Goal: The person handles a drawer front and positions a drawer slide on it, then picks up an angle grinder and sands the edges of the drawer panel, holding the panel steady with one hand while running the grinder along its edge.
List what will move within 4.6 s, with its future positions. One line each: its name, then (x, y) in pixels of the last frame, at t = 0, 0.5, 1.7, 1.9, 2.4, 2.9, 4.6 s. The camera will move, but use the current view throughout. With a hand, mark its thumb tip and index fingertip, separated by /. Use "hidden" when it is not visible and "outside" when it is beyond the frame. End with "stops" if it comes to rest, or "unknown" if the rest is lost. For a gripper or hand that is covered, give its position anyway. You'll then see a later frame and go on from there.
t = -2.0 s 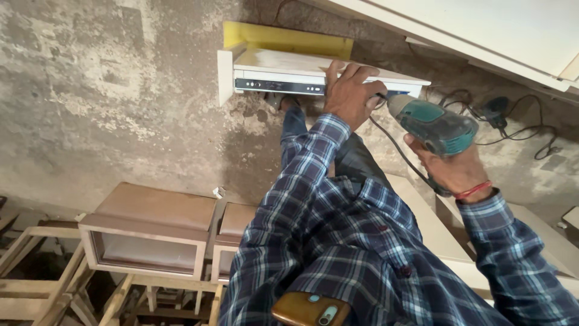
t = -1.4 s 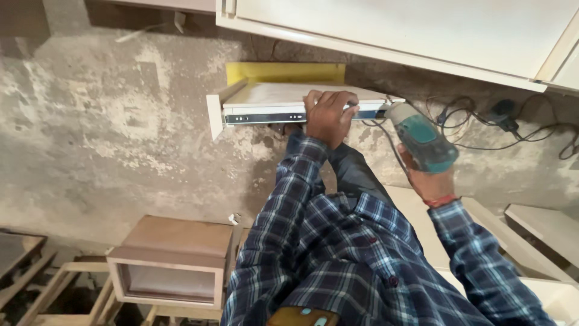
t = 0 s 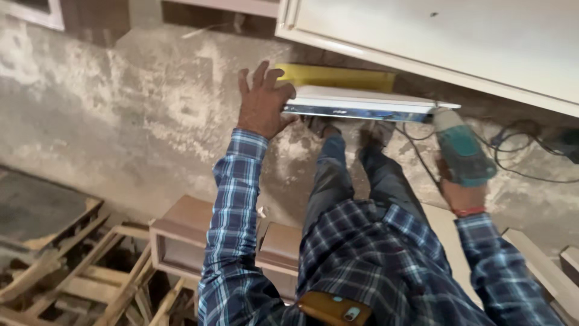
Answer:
teal electric drill: (461, 152) (413, 154) (336, 139) (336, 134) (341, 136) (525, 116) (572, 61)
metal drawer slide: (355, 112) (348, 121) (368, 138) (363, 139) (365, 138) (344, 121) (547, 37)
white wooden drawer: (357, 101) (348, 108) (300, 114) (294, 112) (299, 112) (338, 105) (363, 104)
left hand: (296, 118)/(291, 97) (286, 121)/(283, 110) (273, 126)/(277, 116) (271, 126)/(275, 113) (279, 130)/(279, 122) (285, 119)/(282, 111) (278, 87)/(276, 82)
right hand: (439, 158)/(444, 153) (378, 169)/(383, 148) (292, 167)/(299, 141) (280, 163)/(286, 141) (286, 164)/(295, 144) (497, 134)/(530, 127) (483, 13)/(491, 10)

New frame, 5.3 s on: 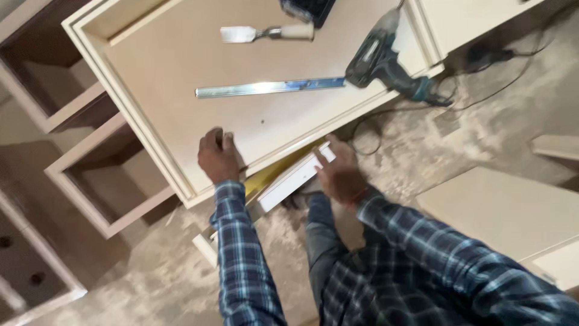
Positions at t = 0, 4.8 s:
white wooden drawer: (282, 184) (270, 225)
left hand: (230, 134)/(219, 129) (328, 196)/(307, 175)

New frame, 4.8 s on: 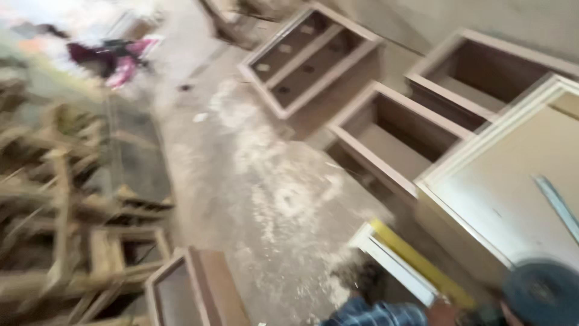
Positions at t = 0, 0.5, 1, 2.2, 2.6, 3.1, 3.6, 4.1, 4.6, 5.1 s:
white wooden drawer: (396, 269) (412, 278) (412, 278) (427, 300) (423, 303) (422, 300) stops
angle grinder with sanding disc: hidden (492, 289) (490, 285) outside outside outside outside outside outside outside
left hand: outside/(479, 311) outside/(467, 323) outside (382, 228)/(384, 230) stops

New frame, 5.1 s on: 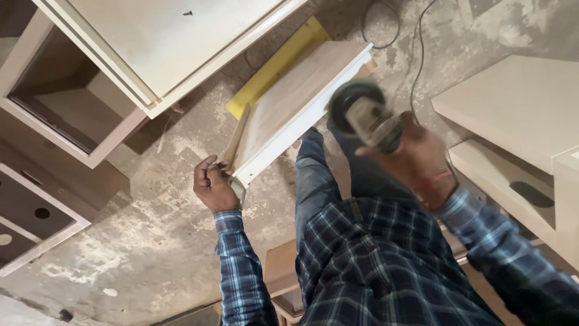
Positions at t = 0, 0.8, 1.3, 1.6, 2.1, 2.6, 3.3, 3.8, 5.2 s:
white wooden drawer: (297, 104) (297, 104) (297, 103) (294, 102) (291, 100) (291, 98) (292, 101) (276, 87) (313, 102)
angle grinder with sanding disc: (369, 120) (430, 65) (383, 114) (361, 131) (434, 109) (386, 94) (422, 80) (464, 164) (372, 138)
left hand: (213, 168)/(216, 157) (214, 169)/(216, 157) (211, 167)/(213, 155) (207, 165)/(209, 153) (202, 162)/(204, 150) (202, 160)/(206, 149) (205, 164)/(207, 153) (183, 136)/(190, 132) (234, 157)/(235, 140)
right hand: (362, 153)/(397, 121) (408, 102)/(456, 77) (373, 146)/(414, 117) (349, 163)/(387, 133) (407, 142)/(453, 120) (372, 131)/(408, 105) (401, 114)/(446, 87) (444, 175)/(446, 164) (354, 171)/(396, 142)

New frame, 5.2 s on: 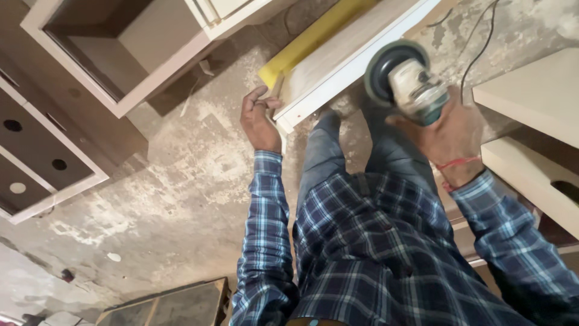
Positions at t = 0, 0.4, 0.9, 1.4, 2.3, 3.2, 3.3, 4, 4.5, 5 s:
angle grinder with sanding disc: (413, 89) (353, 128) (388, 103) (436, 76) (463, 56) (455, 59) (462, 56) (332, 139) (417, 87) (346, 130)
left hand: (263, 103)/(265, 87) (270, 100)/(272, 84) (266, 105)/(267, 87) (262, 107)/(264, 89) (258, 112)/(261, 97) (253, 117)/(255, 102) (253, 117)/(254, 102) (255, 113)/(258, 99) (258, 112)/(261, 98) (260, 111)/(265, 96)
right hand: (390, 123)/(439, 96) (347, 158)/(378, 125) (372, 135)/(415, 111) (406, 108)/(459, 84) (427, 91)/(483, 68) (424, 95)/(477, 71) (429, 93)/(483, 68) (329, 164)/(357, 135) (387, 119)/(436, 91) (341, 156)/(373, 128)

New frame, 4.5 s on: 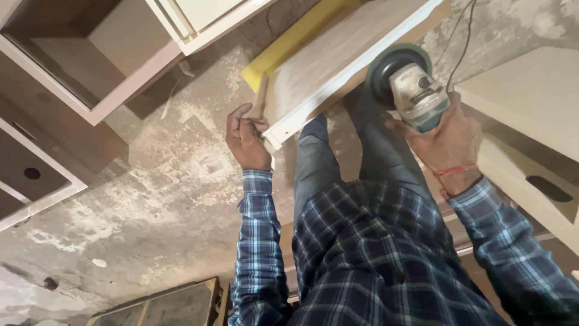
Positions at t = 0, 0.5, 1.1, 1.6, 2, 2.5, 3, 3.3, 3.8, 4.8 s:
white wooden drawer: (346, 60) (350, 57) (349, 55) (351, 57) (350, 52) (350, 54) (350, 53) (348, 56) (340, 59) (325, 67)
angle grinder with sanding disc: (413, 92) (341, 138) (399, 102) (334, 147) (381, 115) (333, 145) (358, 126) (328, 146) (419, 83) (434, 65)
left hand: (247, 120)/(249, 105) (249, 119)/(253, 103) (252, 117)/(257, 101) (255, 118)/(256, 97) (259, 117)/(260, 96) (256, 119)/(255, 98) (253, 120)/(253, 100) (251, 121)/(250, 101) (242, 126)/(241, 106) (229, 135)/(233, 119)
right hand: (384, 126)/(433, 96) (337, 166)/(369, 135) (380, 137)/(426, 109) (331, 174)/(363, 145) (363, 148)/(407, 121) (330, 173)/(363, 145) (346, 157)/(385, 126) (324, 174)/(356, 143) (389, 116)/(438, 93) (406, 104)/(459, 80)

